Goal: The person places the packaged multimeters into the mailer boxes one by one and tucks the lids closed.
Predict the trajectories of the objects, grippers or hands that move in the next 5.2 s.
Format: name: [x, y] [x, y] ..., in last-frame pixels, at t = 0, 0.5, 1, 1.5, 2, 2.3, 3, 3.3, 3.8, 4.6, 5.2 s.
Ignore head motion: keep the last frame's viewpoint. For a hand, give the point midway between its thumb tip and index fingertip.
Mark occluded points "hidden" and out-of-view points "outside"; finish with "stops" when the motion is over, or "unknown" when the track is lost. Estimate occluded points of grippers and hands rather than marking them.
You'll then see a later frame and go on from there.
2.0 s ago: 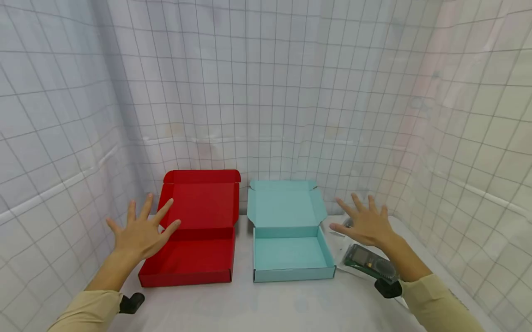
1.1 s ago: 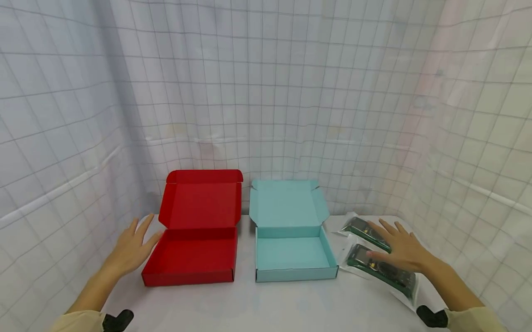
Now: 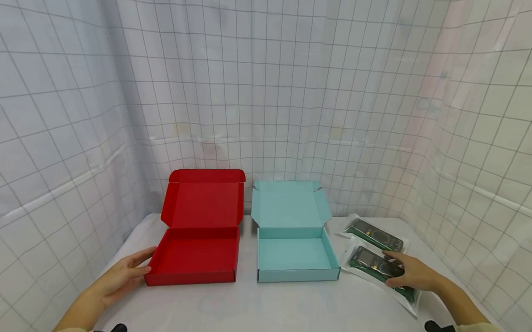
multimeter in clear bag: [383, 272] [383, 273] [386, 269] [384, 260] [382, 250] [376, 244] [357, 241] [345, 240] [328, 240] [298, 240] [279, 242]
right hand: [375, 267] [375, 268] [378, 265] [376, 258] [373, 247] [368, 241] [347, 237] [335, 237] [320, 236] [291, 235] [271, 238]

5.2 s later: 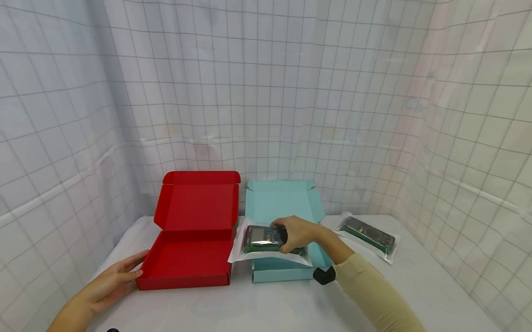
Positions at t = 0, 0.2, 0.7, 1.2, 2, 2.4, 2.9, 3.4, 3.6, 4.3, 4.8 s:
multimeter in clear bag: [274, 242] [269, 243] [262, 243] [255, 245] [237, 246] [225, 248] [214, 250] [206, 249] [201, 251] [193, 253] [190, 255]
right hand: [266, 238] [262, 239] [256, 240] [249, 242] [231, 242] [220, 243] [209, 245] [202, 246] [196, 247] [187, 250] [183, 251]

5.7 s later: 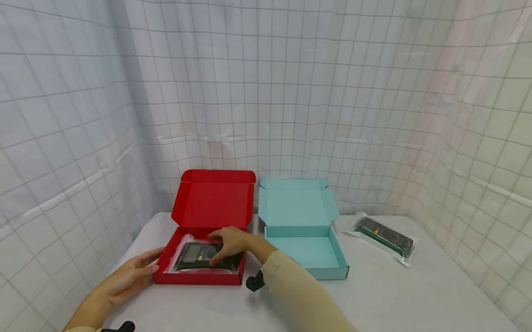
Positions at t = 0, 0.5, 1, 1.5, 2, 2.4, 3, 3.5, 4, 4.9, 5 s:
left hand: [156, 254] [156, 255] [154, 232] [156, 214] [159, 205] [165, 208] [171, 208] [170, 210] [168, 217] [161, 224] [162, 222]
right hand: [201, 249] [205, 244] [218, 227] [232, 212] [241, 203] [243, 199] [237, 204] [236, 204] [235, 207] [233, 221] [233, 221]

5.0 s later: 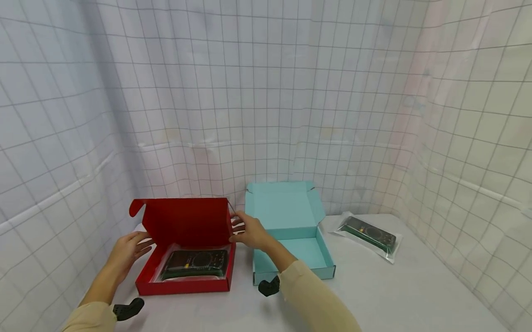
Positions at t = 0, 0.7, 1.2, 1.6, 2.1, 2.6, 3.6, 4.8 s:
red mailer box: [188, 244] [186, 250] [185, 254] [185, 256] [185, 258] [184, 261] [184, 263] [184, 265]
left hand: [145, 232] [137, 231] [134, 237] [127, 242] [121, 237] [123, 242] [124, 258] [128, 264]
right hand: [220, 227] [220, 234] [218, 235] [218, 236] [223, 227] [217, 236] [219, 248] [217, 257]

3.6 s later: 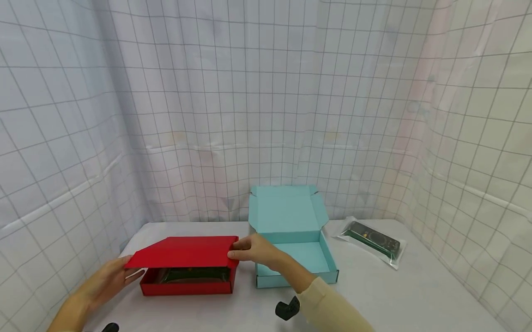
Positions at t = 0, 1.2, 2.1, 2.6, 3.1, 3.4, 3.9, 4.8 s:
left hand: [131, 257] [134, 262] [138, 270] [139, 270] [140, 272] [140, 274] [134, 278] [133, 290]
right hand: [222, 249] [221, 258] [220, 265] [219, 269] [217, 271] stops

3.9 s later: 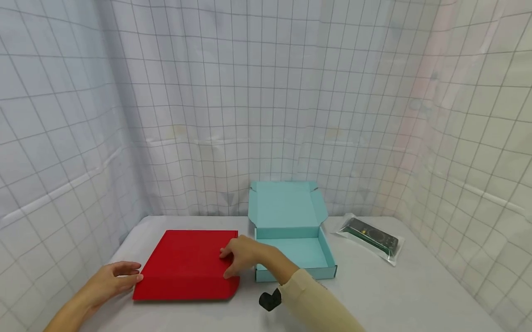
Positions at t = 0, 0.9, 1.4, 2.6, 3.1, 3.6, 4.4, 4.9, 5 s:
left hand: [134, 270] [133, 282] unknown
right hand: [213, 266] [214, 266] [213, 267] [211, 259] [216, 261] [222, 287] [219, 289] [216, 294] [216, 293]

